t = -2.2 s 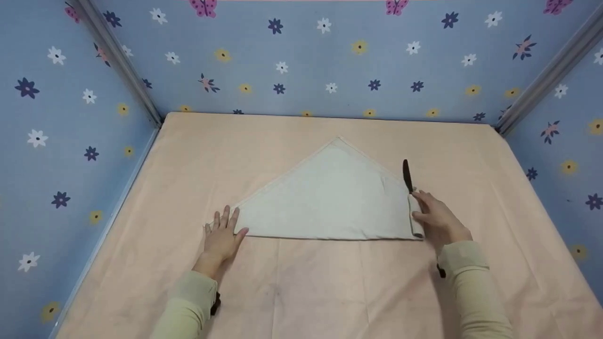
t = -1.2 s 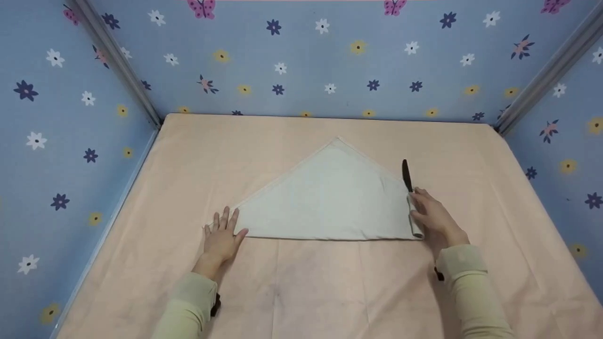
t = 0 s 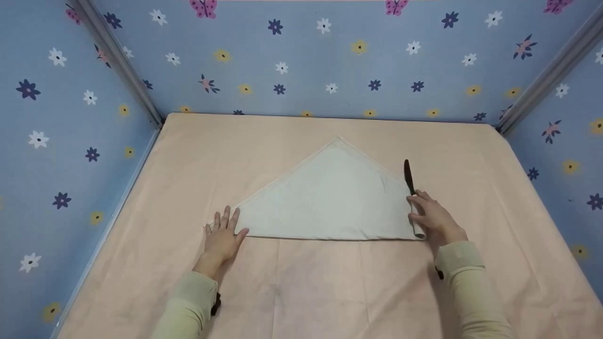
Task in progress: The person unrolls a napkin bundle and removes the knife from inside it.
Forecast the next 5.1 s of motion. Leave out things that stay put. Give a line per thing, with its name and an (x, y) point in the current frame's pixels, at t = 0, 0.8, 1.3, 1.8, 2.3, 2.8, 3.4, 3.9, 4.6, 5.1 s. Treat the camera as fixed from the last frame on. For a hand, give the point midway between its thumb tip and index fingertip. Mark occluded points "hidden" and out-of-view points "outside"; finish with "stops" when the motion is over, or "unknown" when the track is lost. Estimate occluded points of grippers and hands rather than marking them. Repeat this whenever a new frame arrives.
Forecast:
dark table knife: (412, 189) (415, 190) (418, 191) (421, 191) (421, 193) (422, 192) (422, 193) (426, 193) (430, 194) (436, 193)
right hand: (401, 202) (408, 202) (412, 202) (417, 201) (421, 201) (414, 200) (413, 203) (416, 203) (422, 204) (430, 202)

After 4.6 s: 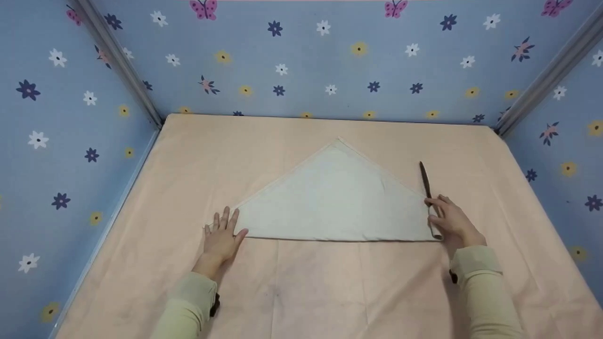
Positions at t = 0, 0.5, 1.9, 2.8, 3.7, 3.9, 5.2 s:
dark table knife: (429, 195) (435, 195) (437, 197) (440, 197) (444, 199) (447, 199) (450, 199)
right hand: (421, 205) (429, 203) (426, 209) (434, 209) (443, 209) (449, 210) (450, 216)

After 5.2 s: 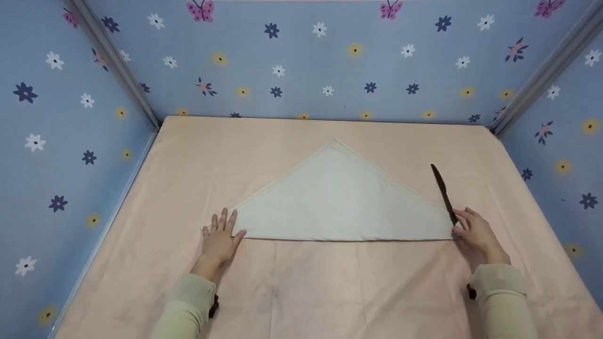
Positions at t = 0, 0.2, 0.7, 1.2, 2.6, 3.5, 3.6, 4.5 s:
right hand: (447, 215) (449, 215) (456, 215) (456, 215) (467, 220) (472, 222) (473, 221) (464, 208)

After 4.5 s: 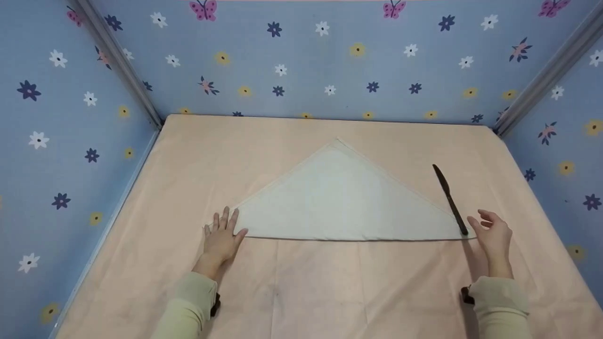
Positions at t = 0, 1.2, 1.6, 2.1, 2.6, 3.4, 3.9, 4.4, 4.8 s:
dark table knife: (450, 200) (451, 199) (451, 199) (451, 200) (451, 200) (450, 198) (445, 199) (438, 194) (428, 184)
right hand: (467, 208) (455, 211) (452, 213) (451, 216) (452, 216) (448, 211) (441, 212) (436, 204) (425, 195)

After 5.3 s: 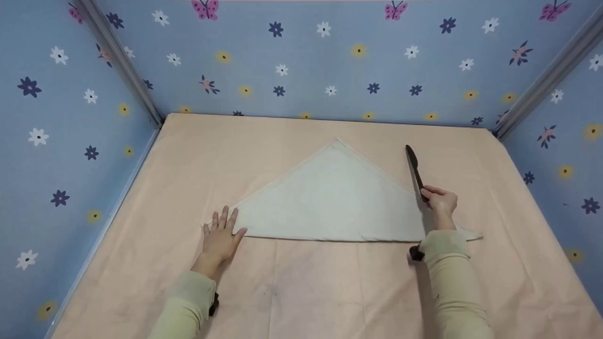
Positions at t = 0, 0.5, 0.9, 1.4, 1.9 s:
dark table knife: (417, 175) (410, 167) (408, 164) stops
right hand: (417, 184) (408, 175) (406, 172) (403, 176) (402, 180)

